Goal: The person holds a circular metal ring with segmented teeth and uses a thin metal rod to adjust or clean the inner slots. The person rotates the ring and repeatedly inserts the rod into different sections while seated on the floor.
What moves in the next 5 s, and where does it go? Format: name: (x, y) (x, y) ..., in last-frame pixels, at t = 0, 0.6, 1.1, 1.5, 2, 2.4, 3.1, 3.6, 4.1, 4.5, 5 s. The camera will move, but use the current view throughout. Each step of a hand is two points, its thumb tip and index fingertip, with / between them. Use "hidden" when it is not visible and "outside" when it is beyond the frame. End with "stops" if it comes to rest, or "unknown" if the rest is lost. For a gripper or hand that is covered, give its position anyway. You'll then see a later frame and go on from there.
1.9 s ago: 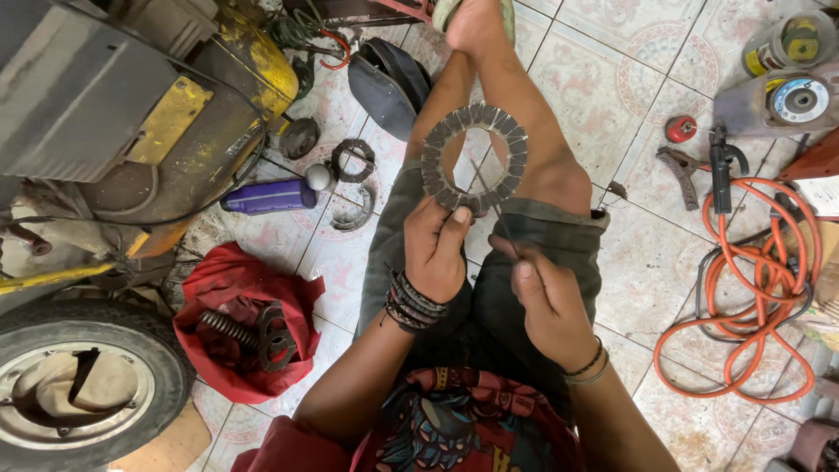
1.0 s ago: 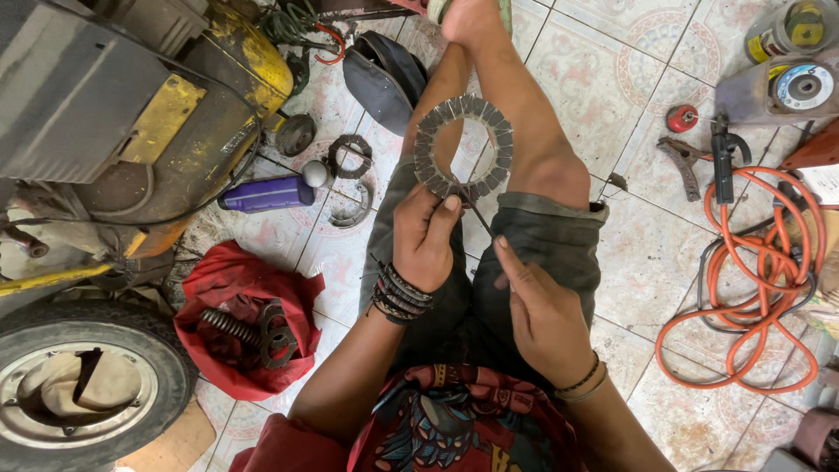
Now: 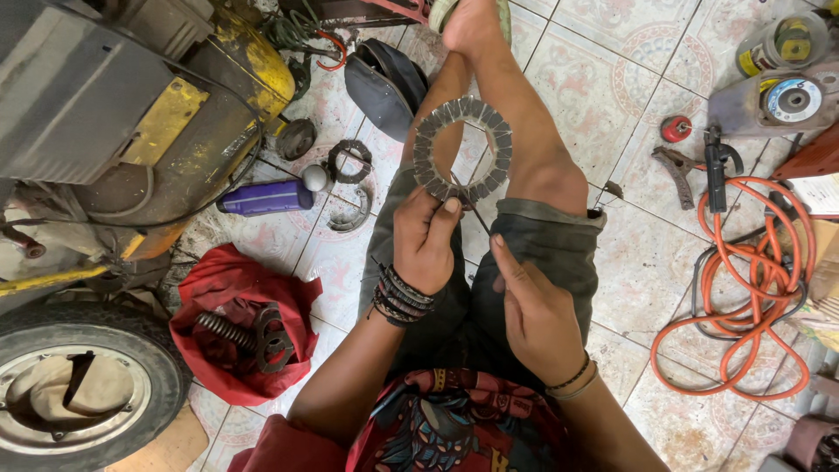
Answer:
segmented metal clutch ring: (463, 151) (470, 152) (475, 155) (470, 154) (467, 152) (480, 159) (471, 157) (465, 153) stops
left hand: (445, 200)/(457, 216) (453, 199)/(463, 221) (459, 202)/(466, 224) (455, 199)/(463, 223) (456, 199)/(461, 223) (461, 205)/(468, 231) (458, 201)/(468, 229) (453, 200)/(462, 228) (452, 198)/(465, 228) (446, 200)/(457, 220) (451, 198)/(465, 224)
right hand: (514, 283)/(494, 238) (520, 283)/(500, 237) (519, 278)/(501, 232) (520, 283)/(500, 238) (521, 284)/(501, 239) (520, 280)/(500, 234) (518, 276)/(497, 230) (517, 278)/(495, 232) (519, 275)/(496, 229) (516, 279)/(493, 232) (513, 268)/(490, 221)

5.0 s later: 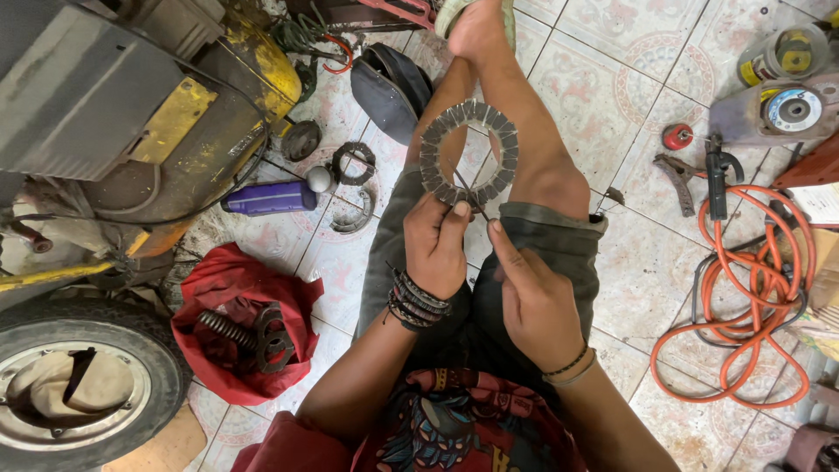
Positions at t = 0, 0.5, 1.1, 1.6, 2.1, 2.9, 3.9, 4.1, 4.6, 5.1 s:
segmented metal clutch ring: (468, 153) (465, 156) (472, 158) (462, 153) (481, 163) (484, 165) (505, 164) (487, 146) (470, 143) (481, 151)
thin hacksaw blade: (488, 220) (487, 224) (487, 218) (489, 227) (493, 220) (497, 227) (508, 214) (508, 219) (509, 238) (501, 227)
left hand: (457, 199)/(470, 225) (452, 204)/(463, 225) (458, 202)/(468, 233) (451, 197)/(461, 221) (462, 204)/(474, 232) (474, 208)/(476, 234) (490, 209)/(489, 232) (476, 195)/(478, 224) (460, 198)/(458, 229) (469, 203)/(465, 236)
right hand: (516, 269)/(494, 222) (516, 275)/(493, 226) (517, 269)/(493, 221) (518, 278)/(493, 231) (519, 270)/(499, 223) (520, 281)/(505, 235) (530, 271)/(516, 223) (534, 276)/(516, 228) (539, 297)/(517, 249) (530, 282)/(510, 237)

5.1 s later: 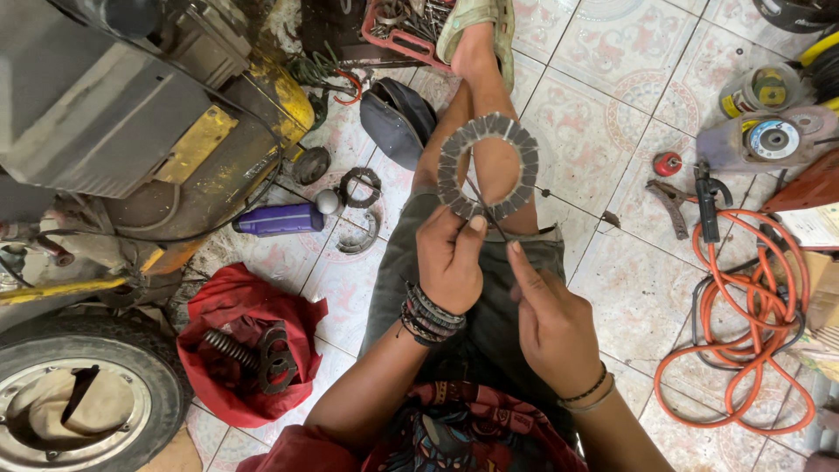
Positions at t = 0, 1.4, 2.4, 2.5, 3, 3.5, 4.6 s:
segmented metal clutch ring: (488, 168) (486, 166) (510, 183) (509, 182) (493, 171) (490, 169) (511, 172)
thin hacksaw blade: (506, 240) (503, 234) (540, 244) (528, 239) (515, 247) (518, 252) (519, 235)
left hand: (477, 215)/(473, 247) (468, 211)/(485, 226) (487, 220)/(497, 231) (484, 216)/(500, 223) (478, 211)/(488, 227) (471, 211)/(483, 234) (487, 210)/(491, 242)
right hand: (534, 293)/(514, 248) (530, 281)/(508, 233) (555, 289)/(546, 246) (548, 286)/(534, 242) (537, 294)/(523, 249) (541, 302)/(521, 256) (540, 284)/(525, 237)

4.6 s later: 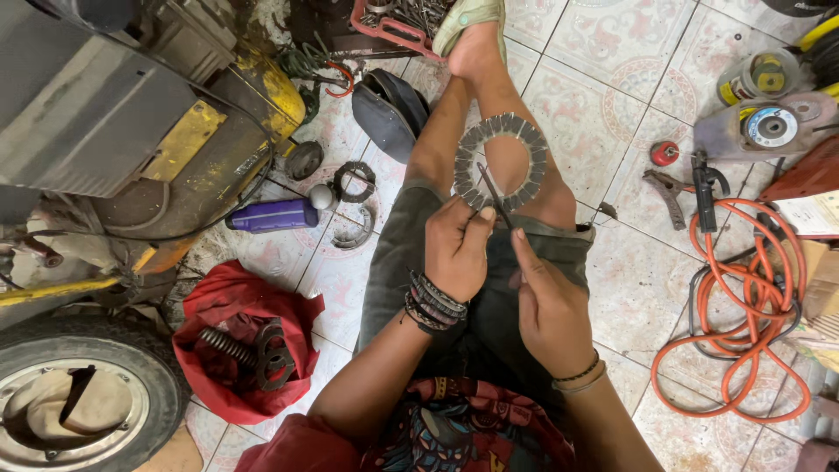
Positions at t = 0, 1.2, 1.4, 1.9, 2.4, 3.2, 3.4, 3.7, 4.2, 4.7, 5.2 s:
segmented metal clutch ring: (501, 164) (512, 167) (517, 170) (499, 162) (492, 157) (413, 133) (459, 151) (494, 185) (488, 170) (488, 186) (477, 170)
thin hacksaw blade: (511, 228) (522, 234) (526, 235) (521, 246) (517, 245) (534, 257) (550, 244) (543, 251) (518, 273) stops
left hand: (477, 203)/(483, 236) (491, 210)/(487, 242) (500, 212)/(497, 244) (481, 206)/(478, 247) (472, 199)/(477, 237) (417, 184)/(437, 184) (448, 201)/(464, 201) (466, 220)/(476, 227) (463, 215)/(475, 229) (472, 233)/(463, 263) (464, 218)/(454, 253)
right hand: (533, 278)/(517, 230) (546, 284)/(529, 238) (548, 286)/(533, 239) (547, 295)/(528, 251) (542, 296)/(522, 252) (559, 307)/(544, 265) (567, 291)/(558, 246) (561, 294)/(545, 253) (543, 323)/(525, 278) (537, 330)/(520, 286) (550, 331)/(528, 287)

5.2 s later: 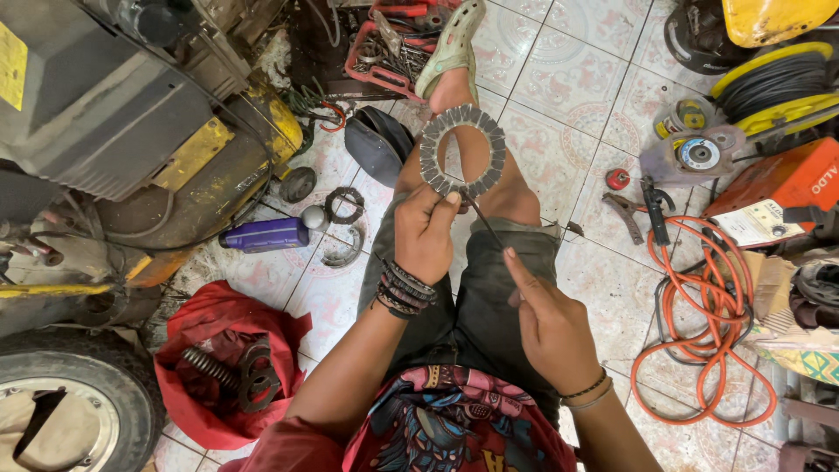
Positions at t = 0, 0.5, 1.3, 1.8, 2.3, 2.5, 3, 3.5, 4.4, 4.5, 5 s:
segmented metal clutch ring: (463, 152) (474, 166) (526, 199) (547, 184) (525, 109) (522, 84) (465, 68) (476, 73) (471, 46) (469, 40) (466, 27)
thin hacksaw blade: (502, 246) (569, 249) (588, 216) (628, 196) (594, 121) (588, 94) (572, 61) (563, 101) (541, 84) (535, 79) (535, 69)
left hand: (453, 192)/(445, 226) (463, 215)/(478, 215) (495, 243)/(494, 263) (507, 220)/(511, 240) (496, 142)/(507, 140) (490, 120)/(505, 116) (460, 105)/(469, 98) (467, 110)/(477, 100) (464, 82)/(471, 74) (462, 75)/(469, 67) (461, 62)/(467, 56)
right hand: (531, 297)/(510, 254) (556, 273)/(589, 222) (568, 231)/(632, 182) (599, 213)/(681, 162) (566, 146)/(633, 85) (564, 121)/(625, 55) (572, 75)/(580, 25) (567, 113)/(545, 101) (530, 77)/(518, 97) (524, 69)/(515, 87) (526, 63)/(524, 90)

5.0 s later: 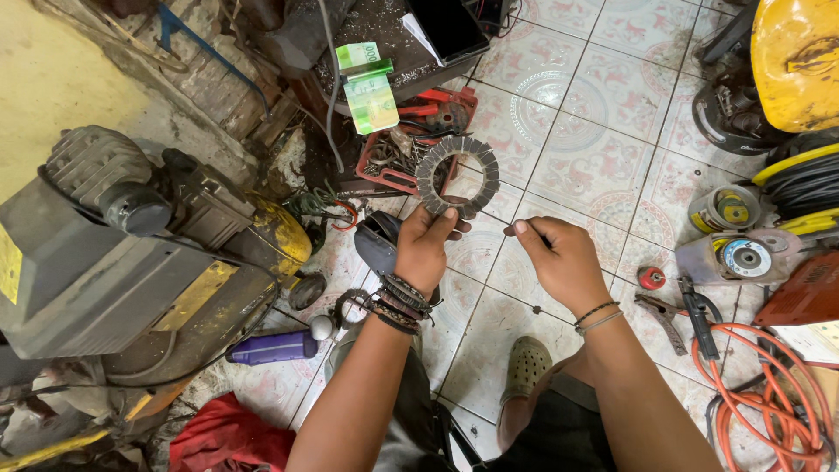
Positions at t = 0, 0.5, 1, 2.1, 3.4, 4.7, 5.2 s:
segmented metal clutch ring: (458, 177) (454, 175) (441, 172) (444, 175) (484, 187) (432, 191) (422, 189)
thin hacksaw blade: (530, 229) (507, 226) (504, 225) (499, 227) (540, 210) (512, 228) (511, 229)
left hand: (453, 211)/(460, 203) (449, 211)/(454, 207) (439, 207)/(445, 203) (443, 213)/(449, 206) (482, 224)/(486, 210) (452, 209)/(451, 195) (442, 209)/(442, 196)
right hand: (519, 225)/(519, 247) (515, 225)/(515, 251) (514, 225)/(513, 249) (509, 227)/(517, 257) (528, 210)/(521, 199) (510, 226)/(493, 209) (511, 231)/(494, 216)

